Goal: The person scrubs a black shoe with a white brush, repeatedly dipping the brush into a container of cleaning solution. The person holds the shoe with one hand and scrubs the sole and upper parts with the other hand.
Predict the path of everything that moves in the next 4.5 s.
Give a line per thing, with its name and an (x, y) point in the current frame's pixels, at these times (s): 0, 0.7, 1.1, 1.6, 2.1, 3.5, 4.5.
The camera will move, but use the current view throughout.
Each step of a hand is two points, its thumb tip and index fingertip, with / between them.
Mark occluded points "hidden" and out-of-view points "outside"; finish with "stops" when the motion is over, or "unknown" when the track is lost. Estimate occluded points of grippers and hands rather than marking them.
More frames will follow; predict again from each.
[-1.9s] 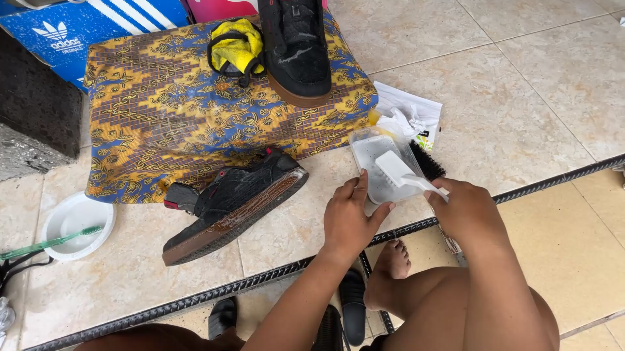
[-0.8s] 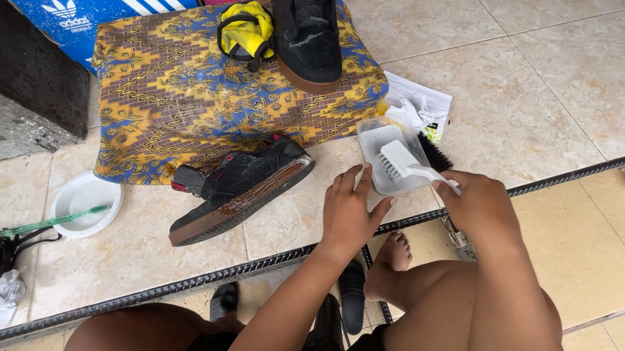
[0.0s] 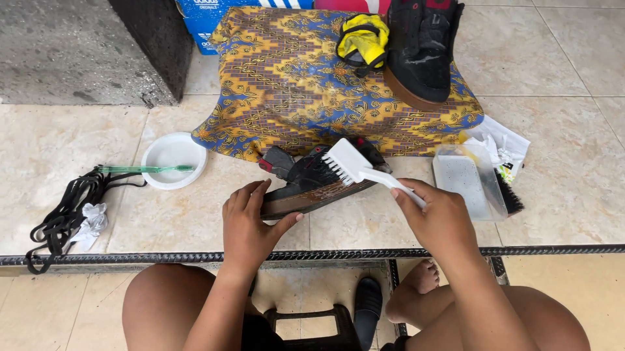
white scrub brush: (369, 173) (392, 167) (393, 170) (407, 170) (396, 175) (391, 169) (369, 167)
left hand: (300, 215)/(269, 183) (282, 204)/(265, 176) (298, 204)/(270, 167) (294, 200)/(274, 177) (285, 206)/(267, 181) (296, 202)/(267, 179) (296, 206)/(268, 181)
right hand: (402, 194)/(400, 184) (424, 188)/(423, 181) (423, 193)/(422, 190) (438, 190)/(437, 189) (425, 200)/(424, 193) (421, 191)/(422, 190) (400, 188)/(400, 181)

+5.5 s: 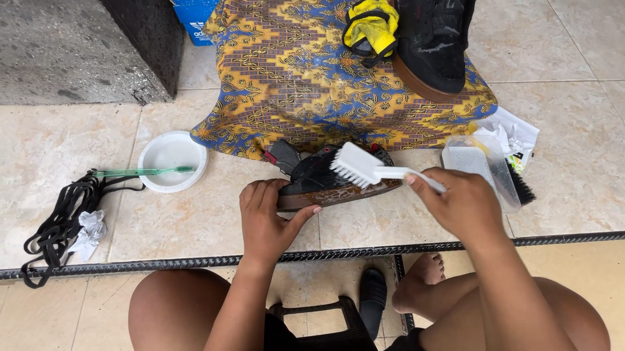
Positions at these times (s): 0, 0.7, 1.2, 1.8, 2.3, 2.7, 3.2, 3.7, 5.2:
white scrub brush: (381, 172) (360, 167) (383, 163) (377, 168) (372, 170) (391, 166) (388, 165) (391, 167) (371, 169)
right hand: (414, 178)/(422, 192) (385, 156)/(413, 174) (404, 146)/(429, 162) (400, 152)/(429, 165) (395, 157)/(419, 157) (417, 150)/(439, 166) (413, 149)/(439, 171) (415, 150)/(437, 165) (394, 151)/(430, 172)

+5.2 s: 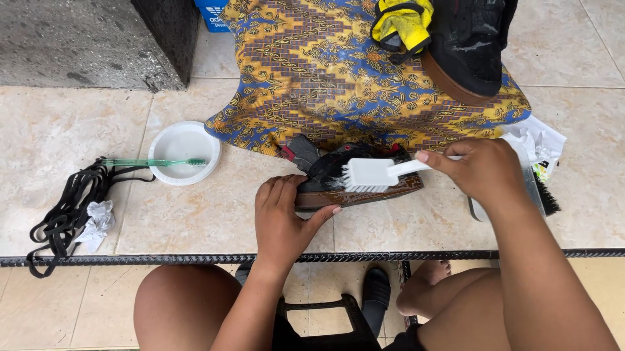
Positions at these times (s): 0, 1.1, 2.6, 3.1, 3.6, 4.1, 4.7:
white scrub brush: (393, 171) (411, 162) (393, 170) (403, 165) (378, 151) (371, 159) (360, 156)
left hand: (339, 207)/(306, 181) (340, 210)/(304, 181) (324, 216)/(293, 182) stops
right hand: (419, 153)/(456, 178) (465, 140)/(476, 163) (444, 140)/(460, 164) (461, 138)/(473, 162) (423, 123)/(436, 146) (418, 135)/(437, 169) (405, 135)/(422, 168)

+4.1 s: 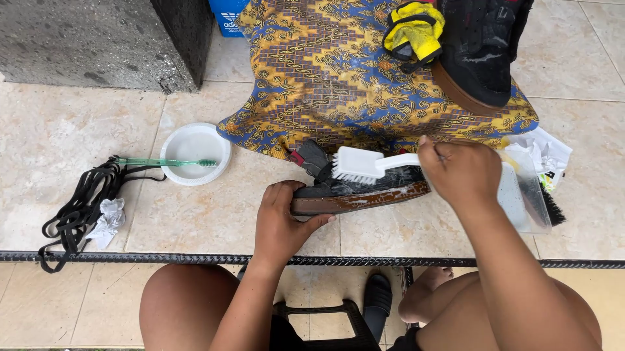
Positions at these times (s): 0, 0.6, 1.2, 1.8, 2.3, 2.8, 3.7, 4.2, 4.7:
white scrub brush: (380, 164) (369, 161) (411, 170) (546, 190) (535, 198) (537, 202) (532, 191) (561, 196) (425, 182)
left hand: (330, 219)/(303, 189) (330, 219)/(302, 188) (366, 226)/(337, 180) (523, 234)/(512, 196) (513, 233)/(502, 197) (511, 232)/(498, 197) (503, 233)/(491, 197) (379, 190)/(362, 168) (358, 213)/(322, 185)
right hand: (427, 141)/(444, 175) (414, 140)/(430, 174) (458, 151)/(474, 182) (609, 198)/(595, 218) (571, 221)/(562, 217) (573, 226)/(562, 223) (561, 210)/(557, 208) (603, 215)/(600, 218) (469, 198)/(469, 192)

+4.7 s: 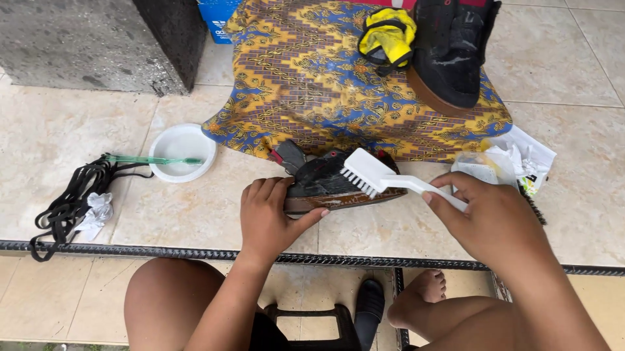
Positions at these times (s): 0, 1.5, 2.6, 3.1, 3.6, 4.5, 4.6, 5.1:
white scrub brush: (391, 181) (365, 150) (391, 165) (389, 175) (377, 189) (393, 184) (396, 185) (430, 186)
right hand: (430, 196)/(433, 191) (399, 147)/(406, 151) (429, 172)/(438, 171) (431, 195)/(429, 185) (419, 207)/(409, 196) (432, 204)/(427, 195) (436, 202)/(431, 193) (472, 205)/(470, 197)

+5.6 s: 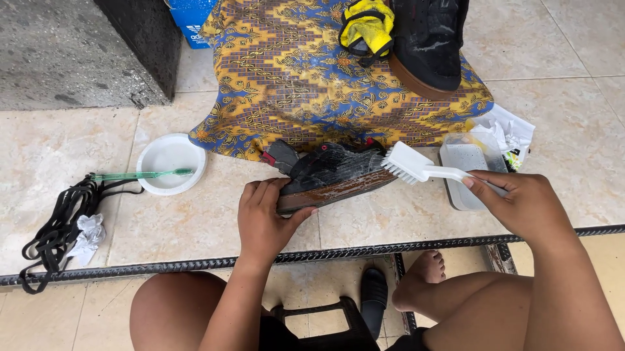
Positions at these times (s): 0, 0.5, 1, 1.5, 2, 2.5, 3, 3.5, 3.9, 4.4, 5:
white scrub brush: (430, 171) (362, 182) (379, 166) (393, 167) (461, 162) (495, 179) (503, 182) (498, 189) (512, 174) (350, 171) (317, 170)
left hand: (316, 208)/(289, 183) (313, 207)/(288, 180) (315, 204)/(284, 177) (315, 206)/(282, 180) (343, 210)/(306, 176) (486, 216)/(466, 182) (481, 208)/(459, 176) (446, 205)/(433, 179) (364, 197)/(353, 176) (293, 213)/(254, 180) (285, 214)/(266, 185)
right hand: (471, 182)/(469, 178) (404, 194)/(397, 185) (418, 179)/(417, 173) (430, 182)/(430, 171) (507, 181)/(501, 175) (520, 197)/(513, 193) (533, 201)/(524, 196) (533, 203)/(526, 207) (548, 192)/(540, 195) (387, 174)/(389, 178) (345, 162)/(358, 169)

